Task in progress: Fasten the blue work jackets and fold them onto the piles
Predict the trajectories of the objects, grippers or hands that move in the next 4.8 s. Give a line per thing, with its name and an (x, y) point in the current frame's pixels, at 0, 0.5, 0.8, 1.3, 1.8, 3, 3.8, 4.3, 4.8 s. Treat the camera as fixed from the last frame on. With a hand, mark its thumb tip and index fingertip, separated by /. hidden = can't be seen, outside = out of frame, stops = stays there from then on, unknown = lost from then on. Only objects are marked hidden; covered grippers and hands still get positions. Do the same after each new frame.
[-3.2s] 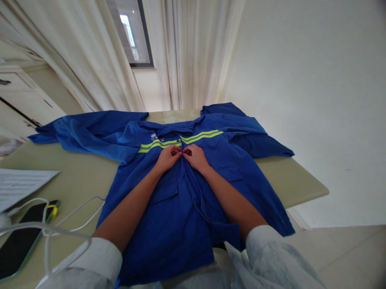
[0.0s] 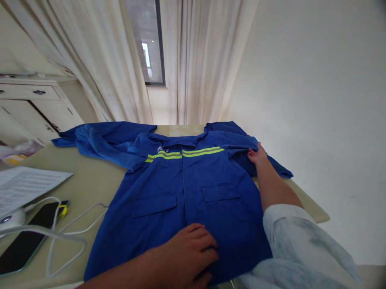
left hand: (208, 278)/(214, 260) (203, 194)/(200, 174) (199, 181)/(197, 170) (198, 179)/(197, 168) (162, 143)/(162, 148) (159, 146)/(153, 143) (104, 126)/(100, 119) (169, 156)/(170, 149) unknown

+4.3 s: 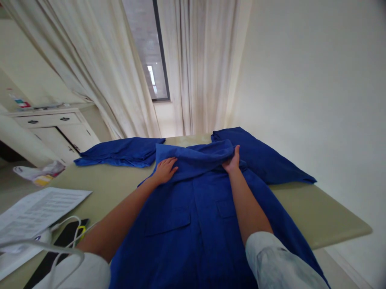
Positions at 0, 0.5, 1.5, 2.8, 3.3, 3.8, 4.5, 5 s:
blue work jacket with yellow stripes: (194, 201) (195, 200) (189, 185) (187, 198) (189, 194) (190, 203) (190, 199) (192, 199)
right hand: (234, 145)/(222, 145) (228, 148)/(240, 148) (208, 151)/(211, 141) outside/(162, 244) (153, 278)/(146, 257) outside (286, 207)/(287, 190) (330, 161)/(324, 152)

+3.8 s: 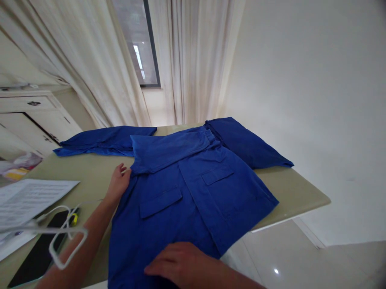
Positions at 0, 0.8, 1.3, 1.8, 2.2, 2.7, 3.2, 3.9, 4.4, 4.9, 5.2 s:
blue work jacket with yellow stripes: (184, 186) (183, 183) (184, 182) (176, 166) (169, 167) (173, 162) (170, 161) (167, 197) (240, 167) (242, 148) (243, 142)
left hand: (133, 167)/(128, 161) (124, 255)/(136, 229) (121, 213)/(125, 210) (141, 154)/(128, 149) (138, 143)/(135, 143) (143, 149)/(138, 147) (148, 148)/(143, 147) (132, 176)/(135, 182) (196, 178)/(198, 165) (220, 174)/(216, 159) (150, 154)/(139, 143)
right hand: outside/(144, 270) (268, 186)/(270, 172) (308, 145)/(304, 138) (217, 134)/(220, 131) (207, 142)/(213, 135) (218, 130)/(221, 130) (214, 139)/(216, 140) (216, 152)/(216, 154) (260, 113)/(266, 105) unknown

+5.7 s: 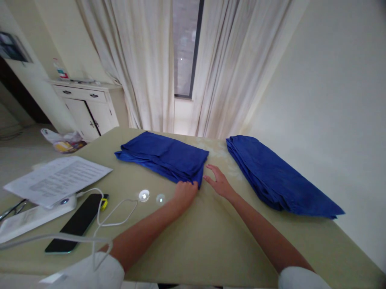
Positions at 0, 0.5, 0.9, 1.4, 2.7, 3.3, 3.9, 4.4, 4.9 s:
blue work jacket with striped chest pockets: (166, 157) (189, 181) (188, 179) (206, 211) (200, 216) (196, 225) (198, 223) (204, 225) (204, 220)
left hand: (193, 188)/(193, 188) (201, 219)/(198, 214) (193, 195)/(187, 193) (177, 162)/(180, 156) (167, 218)/(181, 194) (170, 148)/(166, 135) (176, 161)/(182, 156) (202, 175)/(206, 169) (162, 147)/(157, 138)
right hand: (203, 177)/(204, 166) (184, 192)/(189, 171) (194, 161)/(196, 161) (233, 242)/(234, 232) (196, 218)/(187, 199) (203, 193)/(209, 168) (230, 177)/(237, 161) (244, 180)/(235, 169) unknown

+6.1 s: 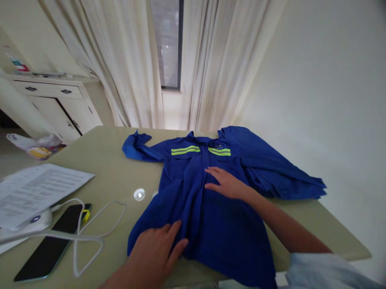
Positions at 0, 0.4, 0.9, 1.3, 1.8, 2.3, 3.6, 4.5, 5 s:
blue work jacket with striped chest pockets: (199, 201) (204, 205) (206, 216) (205, 211) (209, 217) (210, 212) (213, 209) (215, 224) (216, 234)
left hand: (184, 235)/(181, 220) (174, 169)/(167, 158) (184, 174)/(184, 163) (193, 171)/(195, 163) (202, 171)/(206, 166) (203, 172)/(206, 164) (223, 267)/(227, 261) (218, 265)/(216, 259) outside
right hand: (206, 181)/(205, 167) (241, 257)/(238, 222) (217, 190)/(215, 180) (201, 177)/(200, 169) (203, 178)/(202, 173) (226, 264)/(228, 271) (229, 277)/(228, 260) outside outside

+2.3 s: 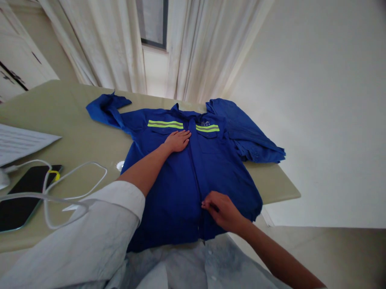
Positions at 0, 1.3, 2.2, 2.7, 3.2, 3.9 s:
blue work jacket with striped chest pockets: (193, 173) (197, 165) (197, 176) (197, 184) (199, 189) (189, 170)
left hand: (189, 140)/(192, 134) (201, 206)/(205, 203) (197, 206)/(196, 203) (192, 243)/(197, 236) (194, 225)/(199, 214) (132, 119)/(123, 115)
right hand: (204, 207)/(205, 210) (205, 211)/(206, 201) (212, 219)/(210, 221) (213, 238)/(211, 240) (208, 250)/(206, 252) (201, 191)/(197, 189)

